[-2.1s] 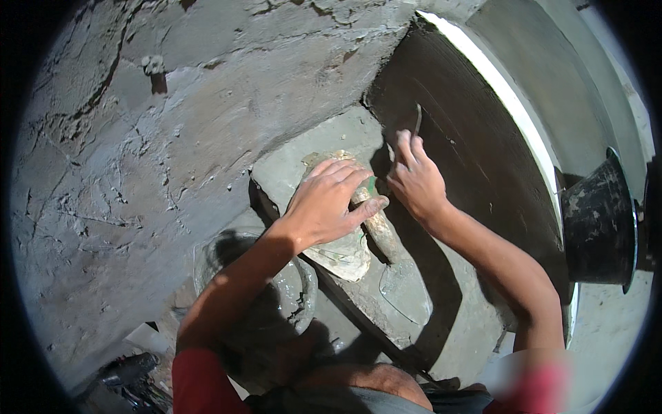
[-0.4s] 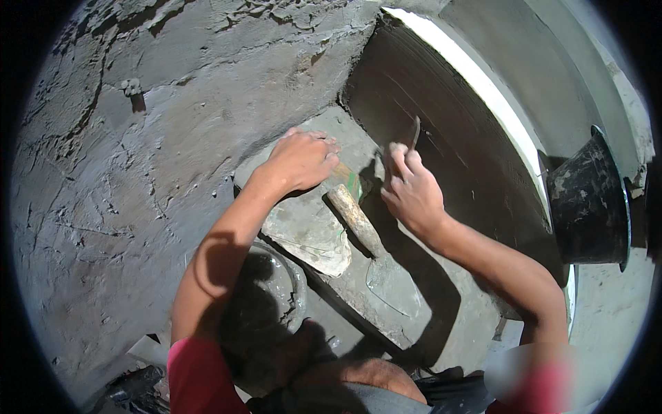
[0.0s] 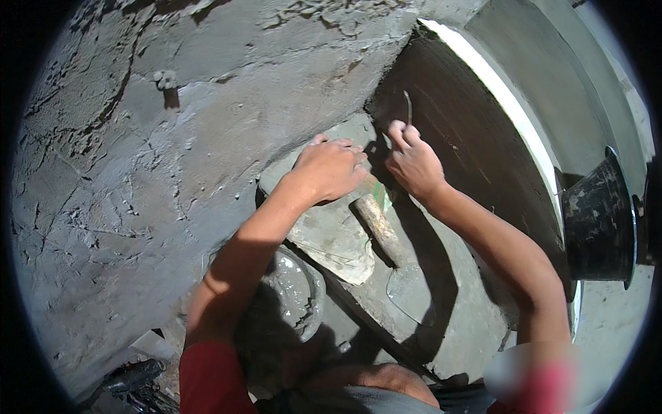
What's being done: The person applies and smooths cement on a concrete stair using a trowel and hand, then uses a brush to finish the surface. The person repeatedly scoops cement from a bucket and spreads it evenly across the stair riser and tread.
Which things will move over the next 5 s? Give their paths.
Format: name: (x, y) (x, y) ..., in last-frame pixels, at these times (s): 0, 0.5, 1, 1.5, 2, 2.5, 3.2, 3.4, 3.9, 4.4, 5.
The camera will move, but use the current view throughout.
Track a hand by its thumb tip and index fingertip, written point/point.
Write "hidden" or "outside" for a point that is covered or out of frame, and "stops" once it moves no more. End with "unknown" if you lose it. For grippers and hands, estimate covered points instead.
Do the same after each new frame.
flat cement-coated red plastic scraper: (399, 116) (396, 108) (408, 99) (441, 120) (398, 116) (461, 216) (498, 305) (507, 333) (513, 357) (483, 348) (472, 321)
pointed steel trowel with wooden handle: (398, 265) (398, 265) (398, 265) (398, 265) (398, 265) (398, 265) (398, 265) (398, 265) (389, 268) (463, 316) (476, 318)
left hand: (357, 171)/(357, 159) (355, 173)/(358, 157) (357, 175)/(356, 161) (357, 177)/(361, 158) (352, 176)/(358, 158) (342, 167)/(348, 153) (324, 148)/(328, 139) (323, 142)/(326, 137) (344, 248)/(348, 212) (434, 298)/(451, 274) (454, 300)/(466, 275)
right hand: (400, 168)/(405, 151) (396, 162)/(404, 149) (407, 154)/(415, 147) (426, 165)/(434, 150) (397, 166)/(400, 149) (457, 252)/(460, 238) (489, 332)/(497, 318) (498, 355)/(504, 345) (508, 372)/(510, 358) (487, 371)/(491, 352) (474, 340)/(480, 323)

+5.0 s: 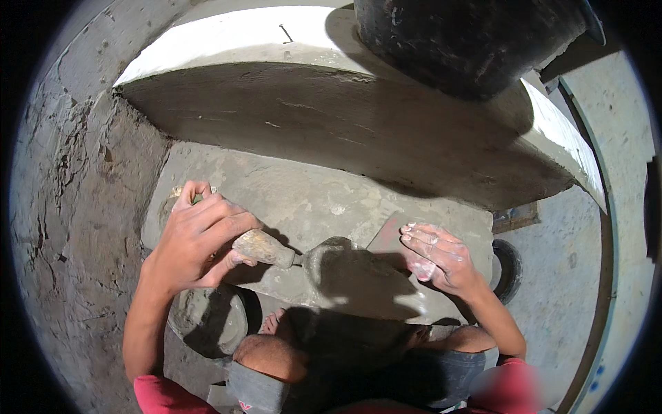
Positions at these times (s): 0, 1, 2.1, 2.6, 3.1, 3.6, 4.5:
flat cement-coated red plastic scraper: (395, 242) (389, 254) (446, 281) (391, 170) (427, 183) (425, 177) (371, 165)
pointed steel trowel with wooden handle: (305, 261) (322, 271) (302, 232) (284, 245) stops
left hand: (249, 257)/(250, 223) (277, 269)/(286, 239) (261, 236)/(268, 211) (280, 245)/(295, 204) (317, 234)/(321, 207) stops
right hand: (419, 262)/(407, 240) (413, 294)/(388, 276) (456, 283)/(450, 281) (399, 209)/(382, 193) (437, 215)/(418, 195) (429, 228)/(426, 202) (393, 221)/(377, 193)

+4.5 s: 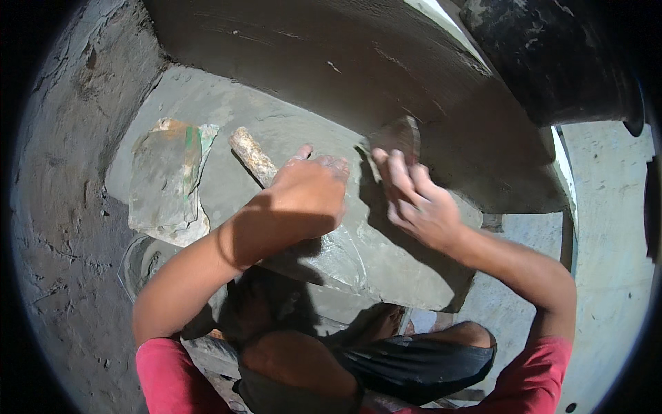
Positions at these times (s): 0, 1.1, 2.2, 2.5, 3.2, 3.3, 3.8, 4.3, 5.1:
flat cement-coated red plastic scraper: (398, 143) (383, 129) (382, 138) (442, 178) (522, 260) (512, 250) (424, 234) (434, 228) hidden
pointed steel trowel with wooden handle: (298, 210) (298, 210) (298, 210) (298, 210) (298, 210) (298, 210) (306, 220) (288, 203) (112, 279)
left hand: (334, 202)/(339, 173) (323, 204)/(336, 170) (316, 206)/(331, 169) (331, 201)/(345, 164) (268, 202)/(301, 159) (241, 208)/(271, 167) (264, 221)/(285, 190) (232, 210)/(239, 168) (111, 321)/(93, 303)
right hand: (407, 202)/(398, 171) (399, 171)/(400, 153) (395, 186)/(392, 166) (442, 217)/(444, 193) (510, 269)/(518, 251) (504, 270)/(511, 254) (439, 263)/(433, 241) (449, 250)/(437, 221) (199, 302)/(202, 298)

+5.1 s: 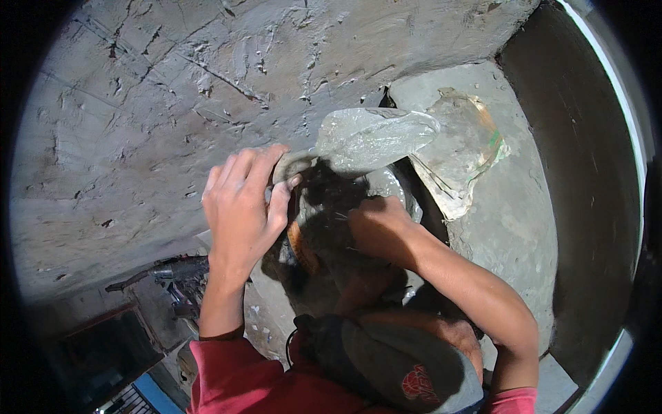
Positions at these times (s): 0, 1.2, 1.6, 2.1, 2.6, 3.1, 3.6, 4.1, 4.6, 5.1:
flat cement-coated red plastic scraper: hidden (501, 239) (530, 307) (565, 296) (566, 335) (556, 302) (551, 326) (550, 337) (550, 334) (548, 358)
pointed steel trowel with wooden handle: (326, 153) (379, 157) (475, 182) (489, 192) stops
left hand: (280, 183)/(280, 152) (324, 174)/(325, 147) (448, 157)/(478, 145) (503, 304)/(527, 287) (502, 302)/(525, 284) (505, 304)/(528, 288) (511, 327)/(533, 316) (515, 323)/(533, 318) stops
right hand: (361, 236)/(363, 234) (517, 264)/(508, 238) (532, 320)/(537, 302) (548, 318)/(558, 304) (542, 352)/(557, 336) (536, 328)/(550, 318) (536, 349)/(545, 343) (527, 359)/(543, 344) (530, 358)/(543, 346) (528, 372)/(542, 362)

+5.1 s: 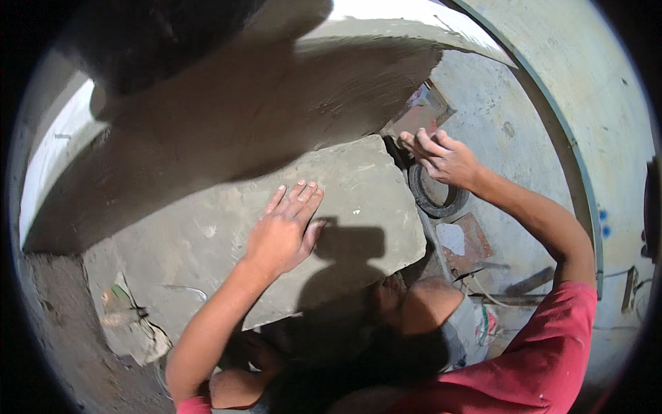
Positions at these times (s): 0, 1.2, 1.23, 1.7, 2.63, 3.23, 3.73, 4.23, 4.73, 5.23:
flat cement-coated red plastic scraper: (412, 124) (281, 215) (275, 221) (235, 240) (269, 281) (319, 208) (424, 144) (393, 149) (348, 134) (373, 133)
pointed steel trowel with wooden handle: (151, 310) (160, 308) (163, 309) (180, 294) (196, 260) (172, 254) (165, 266) (162, 272) stops
left hand: (317, 224)/(318, 191) (150, 326)/(136, 307) (150, 325)/(138, 306) (161, 314)/(148, 285) (179, 281)/(169, 253) (150, 280)/(139, 257) (133, 276)/(147, 246) (311, 245)/(309, 199) (281, 243)/(281, 204) (277, 248)/(276, 206)
right hand: (428, 157)/(415, 136) (316, 240)/(299, 226) (306, 242)/(287, 228) (293, 246)/(244, 240) (298, 301)/(272, 291) (351, 216)/(330, 210) (441, 155)/(425, 152) (380, 162)/(388, 157) (321, 157)/(353, 135) (347, 156)/(359, 146)

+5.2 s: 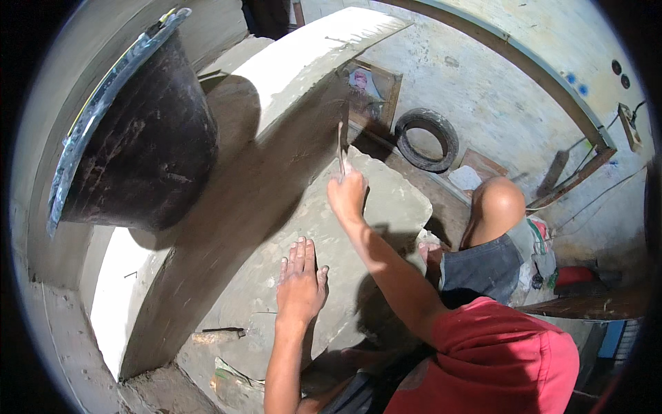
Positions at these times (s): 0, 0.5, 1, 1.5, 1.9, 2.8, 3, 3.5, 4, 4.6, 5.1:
flat cement-coated red plastic scraper: (341, 147) (275, 232) (297, 167) (344, 117) (217, 271) (169, 367) (169, 380) (152, 363) (143, 341) (124, 342) (125, 346)
left hand: (323, 269)/(305, 241) (308, 296)/(291, 270) (310, 290)/(292, 263) (312, 288)/(294, 262) (310, 289)/(295, 263) (289, 395)/(266, 382) (266, 383)/(239, 380) (247, 333)/(228, 334) (248, 337)/(230, 332) (234, 337)/(219, 332) (236, 334)/(225, 329)
right hand: (334, 175)/(338, 162) (281, 262)/(280, 227) (300, 216)/(304, 176) (346, 145)/(347, 109) (267, 301)/(249, 268) (196, 377)/(179, 357) (187, 381)/(176, 375) (181, 351)/(168, 364) (180, 337)/(169, 332) (162, 333)/(144, 339) (160, 336)/(144, 345)

